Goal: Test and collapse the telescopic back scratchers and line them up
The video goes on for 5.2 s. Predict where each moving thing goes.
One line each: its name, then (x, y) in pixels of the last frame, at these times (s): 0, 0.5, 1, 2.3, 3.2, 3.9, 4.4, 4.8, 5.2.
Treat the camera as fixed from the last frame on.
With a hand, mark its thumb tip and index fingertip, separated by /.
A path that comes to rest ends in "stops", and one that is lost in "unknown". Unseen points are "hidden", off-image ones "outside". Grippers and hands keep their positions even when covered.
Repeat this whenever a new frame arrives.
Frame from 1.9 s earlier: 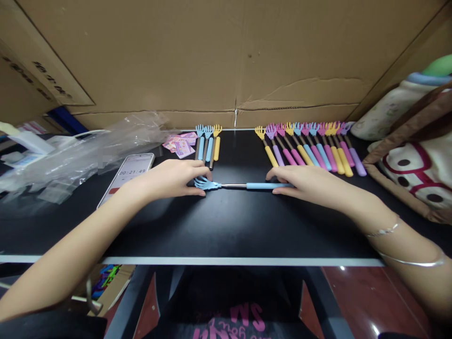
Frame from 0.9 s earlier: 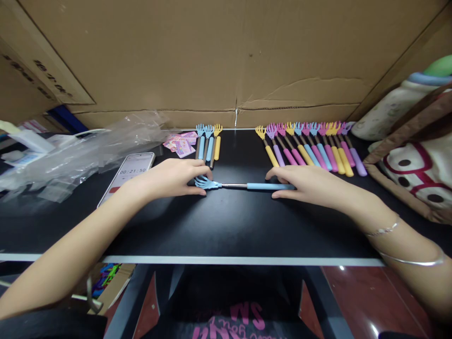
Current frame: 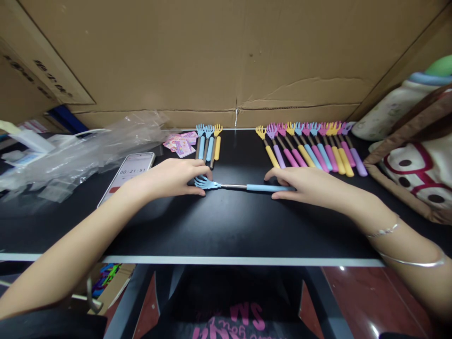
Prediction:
left hand: (206, 192)/(206, 181) (206, 192)/(206, 180) (205, 192)/(207, 181) (203, 187)/(204, 179) (204, 184)/(211, 179) (212, 188)/(218, 183) (210, 189)/(217, 185) (215, 188)/(224, 181) (215, 186)/(225, 180)
right hand: (272, 195)/(271, 183) (273, 194)/(271, 183) (274, 192)/(272, 183) (277, 191)/(278, 190) (274, 182)/(261, 178) (266, 187)/(250, 180) (264, 190)/(258, 186) (265, 188)/(248, 179) (265, 188)/(246, 179)

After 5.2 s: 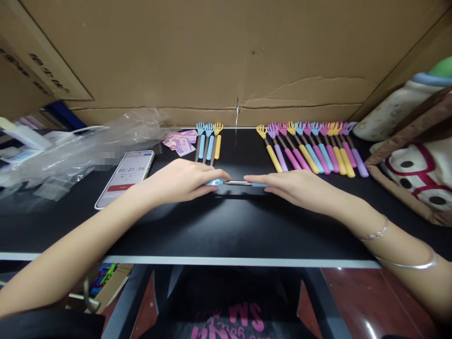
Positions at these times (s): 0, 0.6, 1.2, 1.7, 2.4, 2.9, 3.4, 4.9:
blue telescopic back scratcher: (244, 183) (245, 184) (249, 165) (251, 154) (265, 157) (253, 158) (229, 148) (235, 153)
left hand: (215, 186)/(225, 179) (217, 188)/(221, 182) (200, 168)/(206, 165) (175, 158)/(183, 154) (161, 153)/(164, 149) (133, 158)/(141, 157) (67, 169)/(79, 166) (93, 164)/(99, 160)
right hand: (266, 188)/(246, 179) (266, 187)/(248, 179) (289, 168)/(272, 162) (327, 158)/(309, 155) (365, 167)/(350, 161) (374, 165)/(358, 160) (362, 143)/(355, 139) (365, 155)/(351, 150)

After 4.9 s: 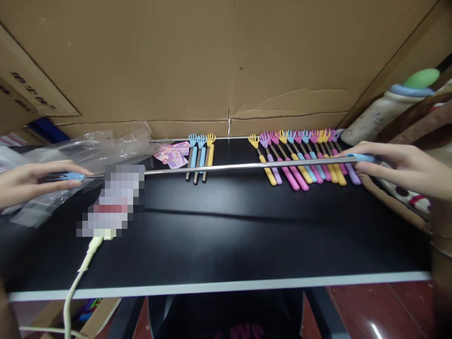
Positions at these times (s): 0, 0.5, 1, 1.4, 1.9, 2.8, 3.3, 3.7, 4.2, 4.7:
blue telescopic back scratcher: (227, 167) (226, 165) (221, 173) (216, 170) (218, 172) (219, 171) (219, 171) (215, 171) (219, 175) (244, 181)
right hand: (353, 166)/(340, 160) (352, 168)/(340, 161) (342, 170)/(328, 162) (339, 177)/(326, 170) (338, 178)/(325, 170) (343, 175)/(326, 169) (342, 176)/(325, 171) (334, 176)/(318, 169) (324, 174)/(319, 178) (290, 190)/(285, 188)

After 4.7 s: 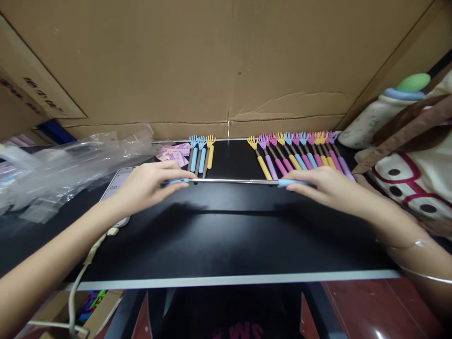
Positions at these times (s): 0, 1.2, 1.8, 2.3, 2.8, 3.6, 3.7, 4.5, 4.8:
blue telescopic back scratcher: (242, 181) (242, 181) (238, 172) (234, 181) (233, 187) (236, 200) (237, 199) (251, 157) (257, 160)
left hand: (183, 181)/(189, 177) (224, 182)/(227, 180) (212, 171)/(210, 167) (207, 181)/(206, 178) (210, 188)/(206, 184) (222, 202)/(219, 197) (221, 199)/(218, 194) (183, 158)/(185, 153) (169, 160)/(173, 153)
right hand: (285, 189)/(282, 188) (250, 187)/(255, 182) (261, 178)/(264, 175) (258, 184)/(259, 186) (256, 186)/(256, 192) (241, 201)/(240, 199) (242, 198)/(243, 198) (308, 159)/(308, 158) (324, 160)/(324, 160)

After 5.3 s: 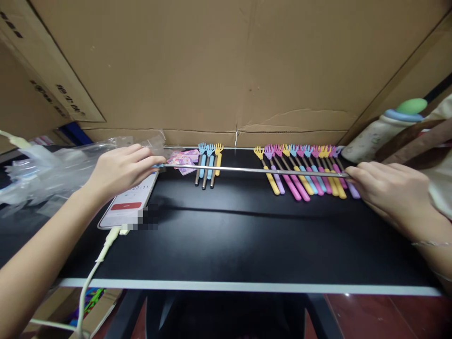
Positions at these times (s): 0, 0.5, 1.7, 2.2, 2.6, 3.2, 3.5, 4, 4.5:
blue telescopic back scratcher: (260, 171) (257, 177) (256, 180) (253, 187) (249, 191) (249, 186) (249, 191) (248, 186) (253, 166)
left hand: (155, 166)/(162, 162) (170, 171)/(165, 172) (209, 182)/(201, 178) (215, 186)/(204, 187) (235, 194)/(222, 192) (235, 188)/(228, 184) (237, 191)/(234, 189) (224, 182)/(215, 184) (149, 155)/(141, 164)
right hand: (342, 178)/(342, 175) (320, 186)/(323, 183) (276, 184)/(279, 185) (265, 188)/(271, 190) (248, 192)/(259, 193) (251, 188)/(254, 188) (250, 194)/(252, 193) (256, 187)/(264, 190) (333, 172)/(341, 172)

